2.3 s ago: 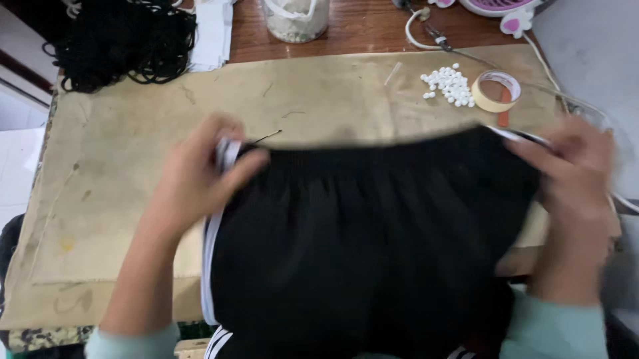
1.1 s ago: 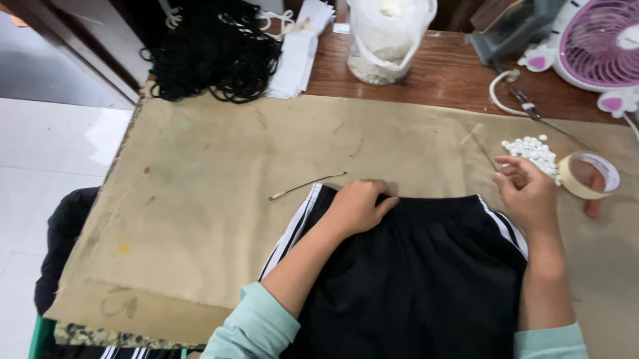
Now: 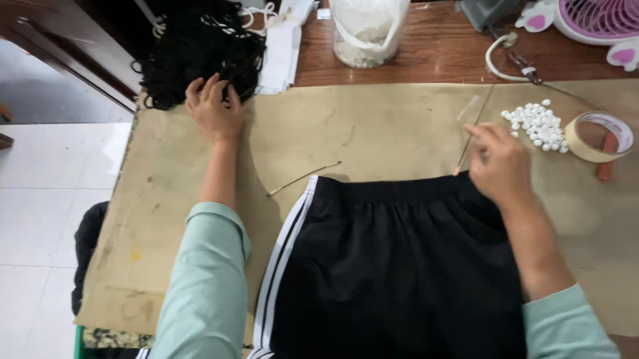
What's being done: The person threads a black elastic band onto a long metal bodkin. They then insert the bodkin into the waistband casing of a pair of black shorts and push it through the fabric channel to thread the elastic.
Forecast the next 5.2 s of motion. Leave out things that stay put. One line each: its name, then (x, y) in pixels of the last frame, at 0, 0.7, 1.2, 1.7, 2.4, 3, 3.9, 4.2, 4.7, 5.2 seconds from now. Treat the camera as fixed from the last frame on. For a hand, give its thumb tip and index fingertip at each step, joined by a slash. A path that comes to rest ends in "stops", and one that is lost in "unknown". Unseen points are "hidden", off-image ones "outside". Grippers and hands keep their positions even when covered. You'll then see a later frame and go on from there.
black elastic cord: hidden hidden hidden (301, 80) (337, 152) (408, 112) (476, 118) (474, 120) (478, 121) (497, 126)
curved metal bodkin with eye: (304, 177) (304, 177) (445, 131) (502, 103) (489, 118) (478, 132) (406, 146) (386, 136) (382, 136) (413, 142)
straight long needle with taped end: (473, 132) (484, 101) stops
left hand: (227, 86)/(227, 83) (211, 81)/(212, 78) (204, 84)/(206, 83) (315, 110)/(327, 102) (407, 163)/(414, 173) (324, 120)/(336, 116) (401, 135)/(408, 130) (369, 123)/(383, 120) (354, 118)/(366, 113) (421, 155)/(431, 147)
right hand: (484, 153)/(465, 128) (325, 174)/(317, 164) (448, 138)/(440, 131) (494, 106)/(484, 107) (497, 130)/(488, 140) (449, 126)/(467, 113) (397, 173)/(401, 167) (428, 167)/(435, 169) (435, 164)/(444, 161) (422, 145)/(416, 143)

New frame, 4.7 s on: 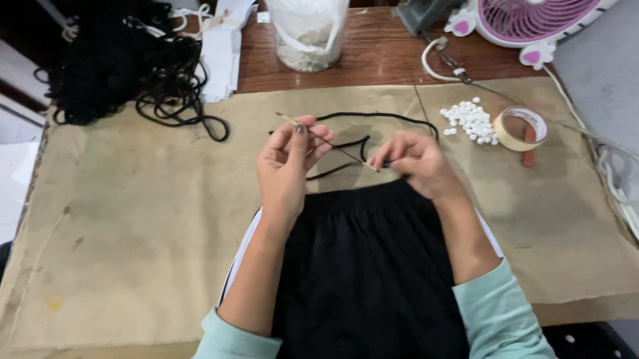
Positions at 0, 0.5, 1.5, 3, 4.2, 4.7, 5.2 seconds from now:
black elastic cord: (419, 123) (437, 125) (413, 161) (403, 167) (373, 160) (377, 162) (381, 163)
curved metal bodkin with eye: (329, 143) (360, 146) hidden (500, 160) stops
left hand: (300, 125)/(313, 119) (371, 158)/(380, 150) (315, 139)/(328, 127) (297, 126)/(302, 122) (215, 122)/(216, 121) (224, 119)/(233, 123) (228, 122)/(229, 123)
right hand: (385, 166)/(393, 163) (371, 149)/(365, 146) (497, 146)/(491, 152) (428, 129)/(430, 123) (426, 135)/(402, 115) (444, 122)/(439, 122) (408, 131)/(410, 120)

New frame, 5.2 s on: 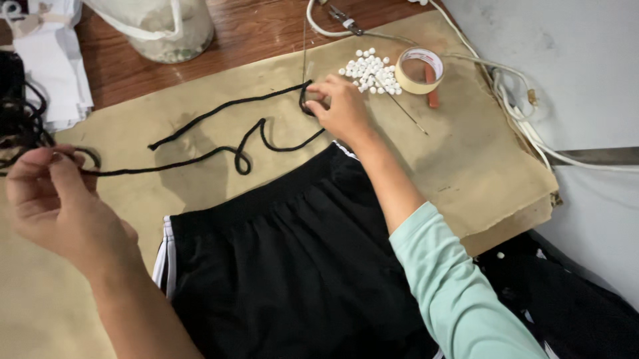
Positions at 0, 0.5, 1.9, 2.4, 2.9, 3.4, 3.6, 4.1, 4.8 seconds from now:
black elastic cord: (280, 150) (278, 151) (288, 151) (305, 95) stops
curved metal bodkin with eye: (401, 108) (401, 108) (345, 83) (260, 161) (249, 152) (253, 173) (255, 165) (247, 169) (272, 186)
left hand: (58, 157)/(55, 160) (63, 160)/(54, 158) (196, 149)/(186, 128) (239, 144)/(245, 133) (231, 145)/(239, 143) (244, 152)/(252, 147) (233, 146)/(246, 141) (226, 146)/(239, 141) (263, 163)/(268, 154)
right hand: (306, 103)/(306, 90) (300, 115)/(298, 95) (336, 70)/(339, 79) (255, 146)/(259, 134) (271, 155)/(269, 154) (254, 163)/(254, 156) (257, 145)/(257, 149) (267, 172)/(267, 167) (277, 133)/(274, 132)

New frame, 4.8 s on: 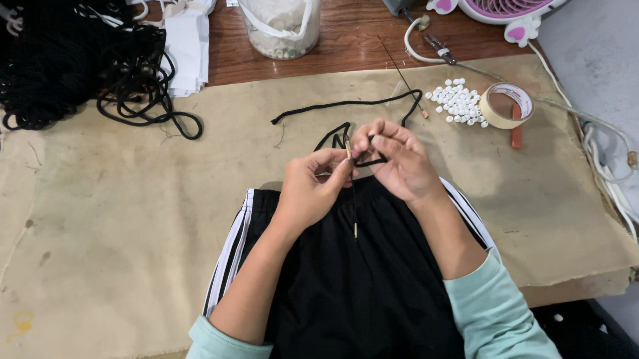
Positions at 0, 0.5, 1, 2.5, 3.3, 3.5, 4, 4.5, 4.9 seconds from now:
curved metal bodkin with eye: (351, 185) (347, 171) (337, 174) (334, 186) (342, 161) (343, 162) (342, 162) (337, 156) (339, 153)
left hand: (351, 163)/(356, 156) (352, 152)/(351, 140) (340, 153)/(341, 149) (350, 167)/(348, 149) (342, 164)/(344, 149) (343, 166)/(347, 150) (340, 166)/(347, 151) (338, 155)/(341, 145) (340, 154)/(343, 145)
right hand: (373, 138)/(370, 137) (358, 154)/(362, 144) (344, 156)/(346, 149) (361, 149)/(361, 147) (353, 145)/(356, 147) (355, 142)/(358, 149) (370, 140)/(356, 151) (362, 142)/(367, 148) (348, 155)/(350, 142)

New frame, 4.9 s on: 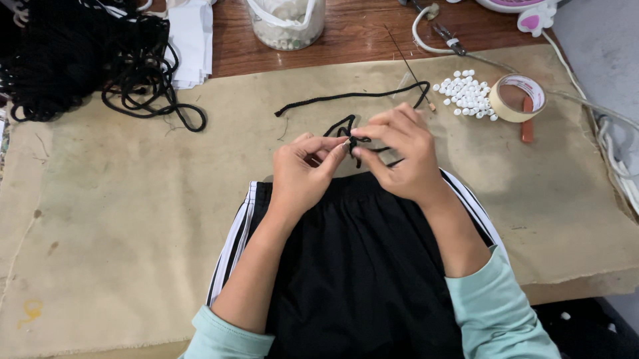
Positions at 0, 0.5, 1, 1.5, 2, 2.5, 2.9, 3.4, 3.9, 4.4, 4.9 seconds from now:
curved metal bodkin with eye: (341, 147) (314, 128) (321, 148) (329, 147) (327, 150) (329, 155) (328, 152) (328, 152) (326, 159) (288, 140) (324, 154)
left hand: (343, 147)/(346, 138) (314, 127)/(327, 128) (348, 144)/(346, 145) (340, 146)/(345, 163) (351, 154)/(352, 157) (366, 152)/(364, 154) (360, 147)/(359, 136) (355, 150)/(354, 147) (358, 154)/(356, 149) (316, 139)/(323, 129) (351, 151)/(351, 154)
right hand: (350, 148)/(353, 135) (361, 131)/(357, 130) (357, 134)/(351, 133) (361, 147)/(359, 108) (358, 138)/(356, 145) (373, 119)/(365, 141) (361, 134)/(348, 140) (363, 149)/(348, 151) (361, 138)/(343, 126) (374, 142)/(374, 137) (363, 142)/(364, 143)

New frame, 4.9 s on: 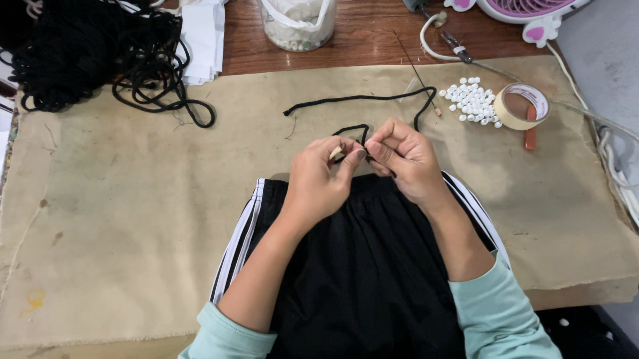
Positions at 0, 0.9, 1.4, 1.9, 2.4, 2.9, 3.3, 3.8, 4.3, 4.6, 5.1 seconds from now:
curved metal bodkin with eye: (334, 154) (328, 155) (332, 154) (338, 153) (336, 160) (362, 154) (365, 153) (367, 153) (362, 152) (359, 149) (345, 145)
left hand: (361, 151)/(361, 154) (368, 146)/(364, 143) (352, 147)/(352, 155) (361, 147)/(360, 144) (344, 138)/(355, 139) (369, 152)/(372, 150) (368, 150)/(374, 150) (371, 151)/(376, 150) (367, 152)/(370, 136) (365, 148)/(366, 137) (352, 149)/(360, 141)
right hand: (372, 143)/(374, 144) (370, 146)/(367, 143) (361, 151)/(360, 148) (365, 145)/(366, 146) (386, 137)/(384, 138) (383, 136)/(380, 137) (383, 137)/(380, 141) (383, 139)/(378, 142) (381, 138)/(382, 140) (371, 138)/(371, 134) (372, 135)/(370, 141)

